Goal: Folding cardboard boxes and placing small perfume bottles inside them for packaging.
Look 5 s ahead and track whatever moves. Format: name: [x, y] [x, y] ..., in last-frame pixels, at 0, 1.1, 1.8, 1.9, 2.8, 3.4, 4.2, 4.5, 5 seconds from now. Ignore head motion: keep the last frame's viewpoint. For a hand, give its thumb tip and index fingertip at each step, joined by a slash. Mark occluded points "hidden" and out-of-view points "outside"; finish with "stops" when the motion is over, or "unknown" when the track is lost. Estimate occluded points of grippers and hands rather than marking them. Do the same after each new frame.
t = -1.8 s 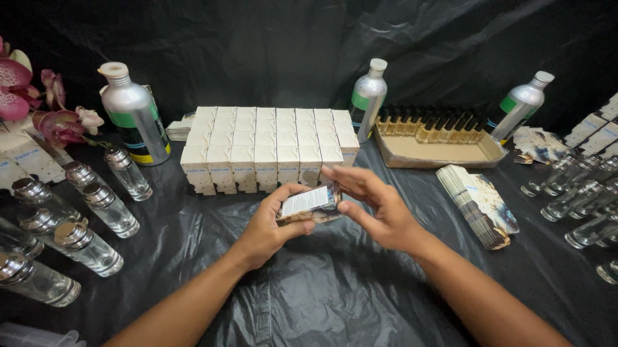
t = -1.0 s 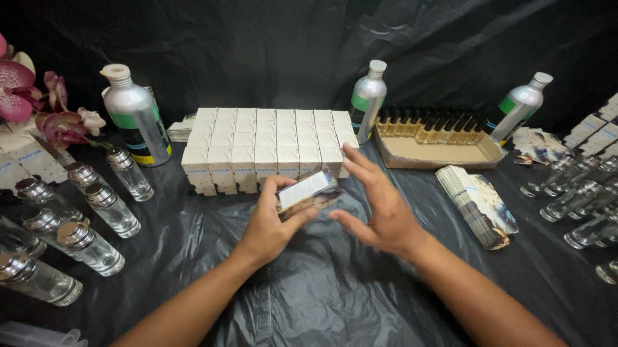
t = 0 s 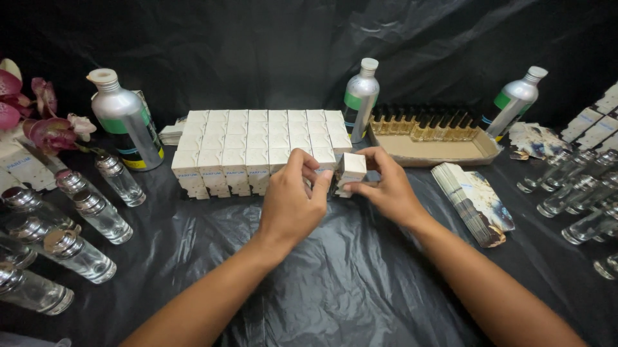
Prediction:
printed perfume carton with open flaps: [484, 200] [484, 200] [485, 194] [486, 196] [425, 163] [258, 194] [253, 211] [258, 216] [262, 217]
left hand: [326, 172]/[316, 168] [356, 176]/[353, 168] [451, 214]/[466, 200] [449, 216]/[465, 202] [430, 155]/[431, 157] [282, 176]/[268, 187] [280, 188]/[265, 209] [283, 201]/[270, 216] [287, 198]/[274, 218]
right hand: [344, 188]/[357, 155] [366, 175]/[377, 150] [470, 199]/[491, 196] [469, 201]/[491, 197] [402, 195]/[398, 129] [278, 187]/[289, 138] [282, 221]/[291, 227] [292, 199]/[297, 207] [294, 193]/[298, 205]

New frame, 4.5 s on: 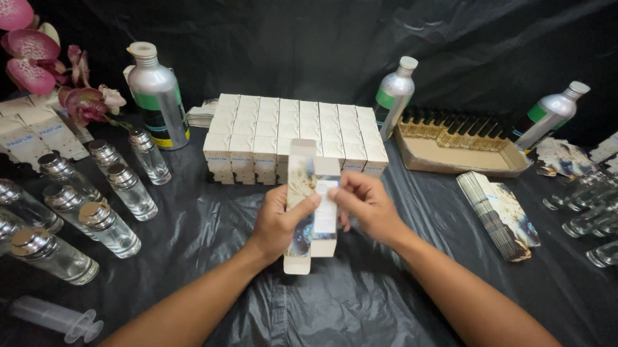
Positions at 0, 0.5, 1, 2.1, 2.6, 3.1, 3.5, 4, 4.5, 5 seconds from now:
printed perfume carton with open flaps: [311, 206] [316, 207] [312, 204] [343, 235] [324, 206] [310, 204] [320, 216] [313, 209] [313, 216] [314, 215]
left hand: [327, 193]/[313, 207] [334, 191]/[318, 209] [328, 188]/[313, 204] [270, 162]/[330, 196] [330, 204]/[320, 196] [313, 185]/[310, 200] [326, 198]/[320, 211] [317, 193]/[312, 208] stops
right hand: [330, 192]/[334, 201] [333, 186]/[335, 198] [326, 196]/[330, 208] [356, 211]/[345, 197] [352, 175]/[346, 178] [320, 209]/[325, 220] [335, 184]/[338, 199] [327, 204]/[327, 215] [322, 221]/[324, 227] [322, 217]/[327, 225]

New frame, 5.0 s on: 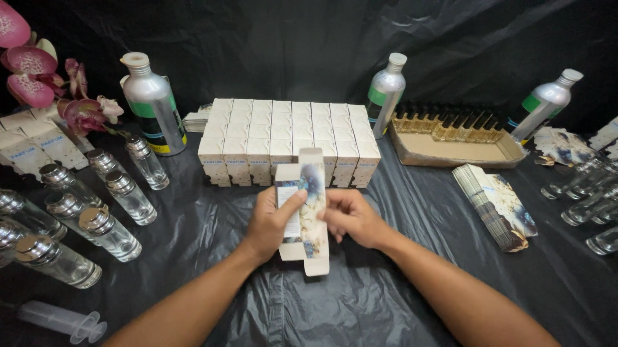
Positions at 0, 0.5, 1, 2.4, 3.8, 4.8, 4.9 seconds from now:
printed perfume carton with open flaps: [303, 211] [304, 212] [300, 207] [314, 196] stops
left hand: [309, 192]/[305, 207] [309, 196]/[305, 210] [305, 201]/[299, 173] [324, 200]/[311, 173] stops
right hand: [314, 213]/[320, 222] [317, 207]/[318, 213] [313, 205]/[319, 198] [305, 148]/[307, 151] [306, 150]/[306, 152] [314, 148]/[310, 152] [307, 150]/[309, 153]

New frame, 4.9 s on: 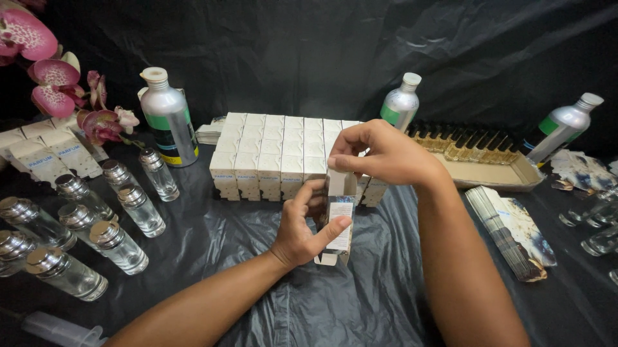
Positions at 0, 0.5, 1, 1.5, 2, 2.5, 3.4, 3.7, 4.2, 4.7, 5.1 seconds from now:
printed perfume carton with open flaps: [339, 214] [339, 214] [339, 213] [338, 206] [336, 207] [337, 209] [334, 214] [334, 214] [336, 215] [334, 200] [370, 210]
left hand: [349, 219]/[337, 188] [348, 218]/[338, 188] [348, 218]/[338, 189] [345, 212]/[315, 164] [343, 209]/[318, 165] [344, 211]/[334, 181] [339, 209]/[314, 175] [341, 206]/[320, 170] [341, 205]/[329, 175] [328, 188]/[302, 182] [371, 231]/[358, 179]
right hand: [332, 164]/[334, 168] [342, 164]/[338, 168] [345, 163]/[338, 165] [340, 151]/[343, 146] [357, 185]/[337, 176] [333, 145]/[326, 152] [335, 177]/[336, 177] [334, 181]/[336, 180] [334, 186]/[337, 184] [351, 219]/[342, 182] [381, 207]/[372, 173]

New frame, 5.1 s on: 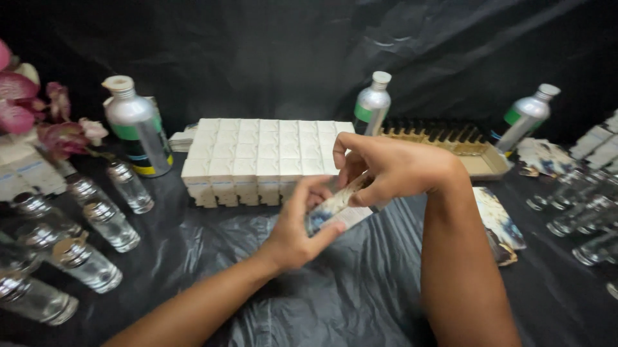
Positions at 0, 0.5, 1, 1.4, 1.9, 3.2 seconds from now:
printed perfume carton with open flaps: [341, 207] [411, 188] [408, 182] [393, 202] [313, 206] [308, 216]
small amber perfume bottle with black cap: [421, 144] [426, 144] [429, 144] [433, 137] [354, 142] hidden
left hand: [344, 228]/[329, 178] [411, 211]/[399, 186] [410, 198]/[401, 175] [396, 223]/[390, 198] [320, 223]/[311, 201] [317, 223]/[304, 194]
right hand: [350, 204]/[341, 172] [440, 127]/[441, 123] [437, 140]/[428, 131] [439, 131]/[436, 124] [364, 131]/[358, 113] [314, 204]/[296, 174]

